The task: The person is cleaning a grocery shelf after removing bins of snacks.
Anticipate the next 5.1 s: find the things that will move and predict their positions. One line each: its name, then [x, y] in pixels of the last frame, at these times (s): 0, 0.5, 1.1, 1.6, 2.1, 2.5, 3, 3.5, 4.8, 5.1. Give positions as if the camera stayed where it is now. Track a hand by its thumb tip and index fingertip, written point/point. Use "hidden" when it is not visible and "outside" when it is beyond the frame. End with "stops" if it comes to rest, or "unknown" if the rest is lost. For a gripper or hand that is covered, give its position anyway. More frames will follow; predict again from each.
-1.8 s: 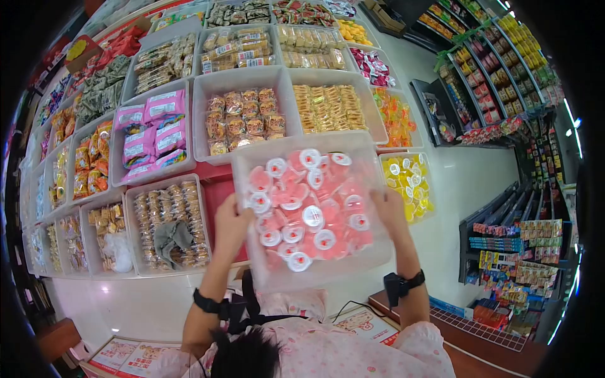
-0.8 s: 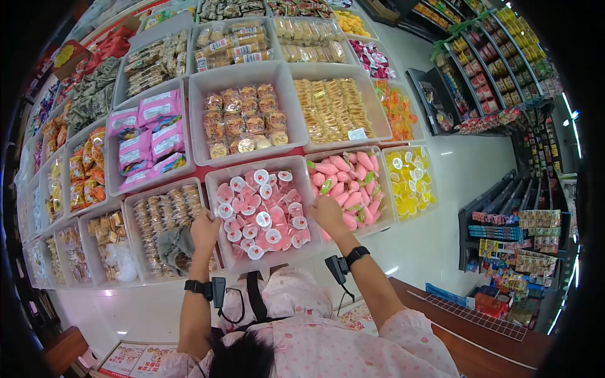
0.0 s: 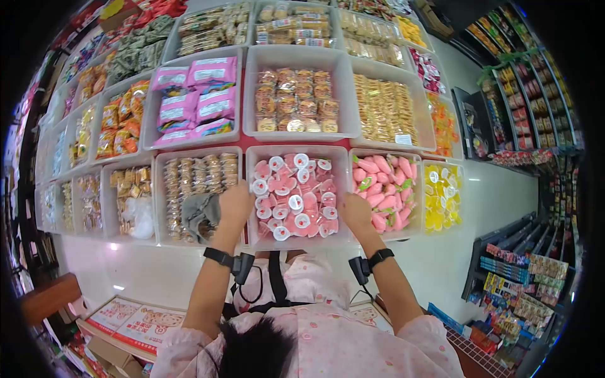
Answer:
clear bin of pink jelly cups: [296, 196] [296, 195] [266, 195] stops
clear bin of wrapped brown cookies: [199, 194] [199, 194] [199, 194] [199, 194] [199, 197] [206, 196] [202, 217] [194, 219] [301, 194] [301, 194]
grey cleaning cloth: [200, 214] [200, 214] [213, 207] [127, 205] stops
left hand: [256, 195]/[245, 192] [250, 201]/[245, 203] [204, 214]/[196, 202] [116, 207]/[109, 201] [157, 207]/[152, 201] [163, 210]/[153, 196] [156, 218]/[150, 208] [142, 222]/[138, 219] [202, 197]/[198, 194] [134, 209]/[127, 198]
right hand: [346, 205]/[347, 204] [348, 211]/[347, 208] [311, 224]/[314, 225] [224, 233]/[230, 231] [242, 240]/[241, 244] [240, 235]/[237, 236] [236, 259]/[235, 256] [244, 273]/[243, 262] [354, 257]/[350, 252] [257, 269]/[260, 269]

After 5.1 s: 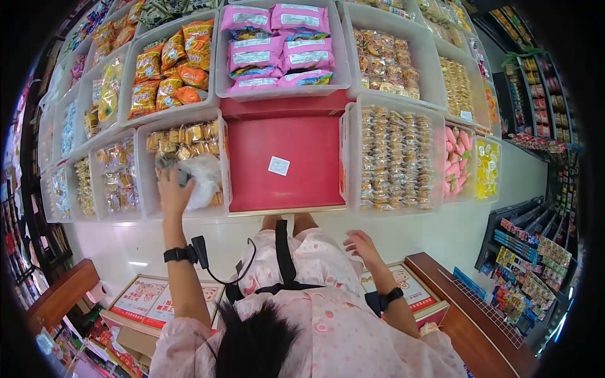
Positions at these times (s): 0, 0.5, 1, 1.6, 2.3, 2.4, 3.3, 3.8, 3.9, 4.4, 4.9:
grey cleaning cloth: [174, 173] [172, 170] [137, 199] [243, 184] [298, 196] [305, 193] [278, 126] [328, 136] [327, 136] [308, 140] [313, 134]
small white paper label: [279, 165] [279, 165] [276, 166] [383, 152] [401, 164] stops
left hand: [187, 179]/[177, 167] [180, 181]/[168, 173] [114, 205]/[108, 194] [224, 181]/[218, 165] [306, 220]/[298, 187] [300, 216]/[293, 183] [263, 160]/[252, 157] [302, 167]/[308, 150] [302, 167]/[309, 148] [287, 185]/[280, 160] [305, 178]/[305, 167]
right hand: [349, 234]/[347, 234] [304, 209]/[305, 199] [281, 172]/[287, 161] [388, 167]/[406, 159] [307, 194]/[302, 187] [319, 186]/[319, 180] [258, 134]/[260, 129] [319, 139]/[327, 129] [318, 136]/[328, 125] [276, 139]/[283, 122] [280, 137]/[297, 119]

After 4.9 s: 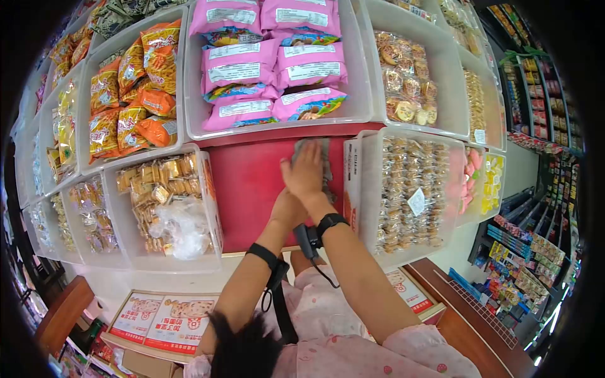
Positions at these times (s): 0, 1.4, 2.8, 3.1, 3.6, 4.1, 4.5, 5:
grey cleaning cloth: [316, 161] [247, 198] [274, 236] [335, 231] [264, 235] [338, 227] [317, 235] [333, 226]
left hand: [307, 212]/[306, 197] [284, 229]/[277, 215] [290, 269]/[285, 252] [341, 260]/[341, 243] [260, 262]/[258, 244] [352, 257]/[350, 240] [305, 252]/[301, 233] [333, 252]/[334, 233]
right hand: [276, 166]/[296, 141] [254, 201]/[242, 182] [255, 254]/[247, 248] [317, 240]/[313, 238] [230, 254]/[229, 249] [324, 237]/[325, 231] [280, 245]/[280, 235] [309, 234]/[331, 217]

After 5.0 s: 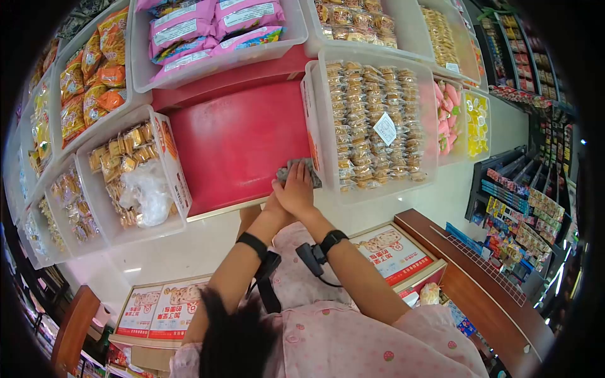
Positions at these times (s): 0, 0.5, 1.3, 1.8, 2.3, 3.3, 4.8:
grey cleaning cloth: [299, 173] [289, 156] [273, 171] [258, 114] [275, 125] [235, 181] [277, 143]
left hand: [302, 201]/[301, 181] [292, 202]/[291, 179] [275, 205]/[274, 182] [267, 164]/[261, 144] [278, 170]/[278, 153] [238, 219]/[233, 205] [283, 174]/[283, 153]
right hand: [274, 183]/[297, 164] [263, 175]/[281, 155] [244, 188]/[262, 163] [216, 148]/[228, 117] [248, 121]/[273, 102] [214, 206]/[212, 190] [264, 149]/[297, 141]

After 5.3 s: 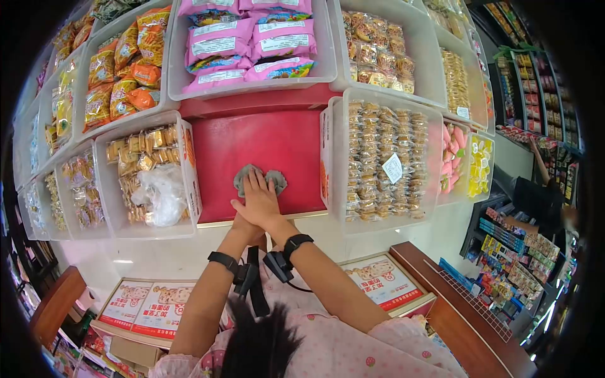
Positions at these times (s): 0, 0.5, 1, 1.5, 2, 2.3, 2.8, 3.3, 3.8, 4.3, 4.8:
grey cleaning cloth: [259, 180] [258, 182] [255, 171] [246, 171] [272, 169] [258, 168] [255, 200] [287, 189] [264, 198] [282, 199] [254, 197]
left hand: [270, 220]/[271, 197] [274, 216]/[270, 197] [278, 208]/[275, 194] [264, 195]/[258, 175] [264, 198]/[263, 178] [253, 198]/[249, 179] [270, 232]/[267, 211] [282, 221]/[284, 205] [261, 220]/[260, 212] [279, 218]/[277, 212] [251, 217]/[252, 210]
right hand: [237, 204]/[250, 175] [258, 190]/[274, 173] [242, 165]/[268, 141] [213, 197]/[217, 168] [216, 143]/[244, 116] [196, 162]/[200, 127] [246, 208]/[244, 181] [287, 201]/[308, 191] [268, 220]/[276, 218] [290, 216]/[310, 206] [253, 227]/[270, 210]

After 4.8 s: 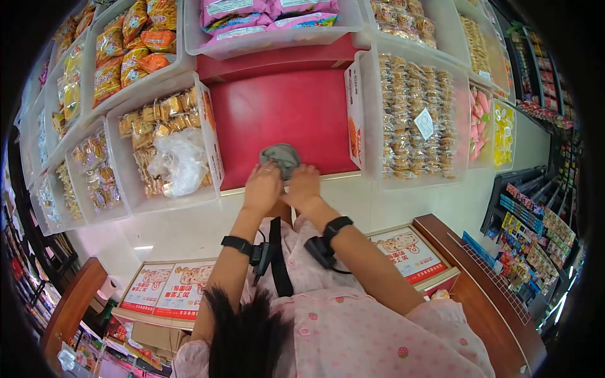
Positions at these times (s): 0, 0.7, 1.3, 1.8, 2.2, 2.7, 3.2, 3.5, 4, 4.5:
grey cleaning cloth: [280, 159] [248, 171] [292, 165] [243, 170] [254, 167] [246, 158] [241, 141] [246, 160] [238, 100] [258, 112]
left hand: [278, 179]/[279, 172] [261, 188]/[253, 179] [304, 180]/[296, 172] [245, 185]/[240, 179] [272, 189]/[253, 168] [266, 190]/[253, 166] [255, 161]/[239, 138] [264, 192]/[252, 167] [245, 123]/[235, 98] [272, 151]/[268, 126]
right hand: [280, 191]/[297, 173] [271, 190]/[276, 180] [317, 172]/[319, 166] [266, 181]/[265, 178] [279, 186]/[278, 168] [270, 196]/[260, 171] [255, 164]/[246, 138] [266, 189]/[255, 164] [247, 119]/[242, 95] [275, 152]/[274, 126]

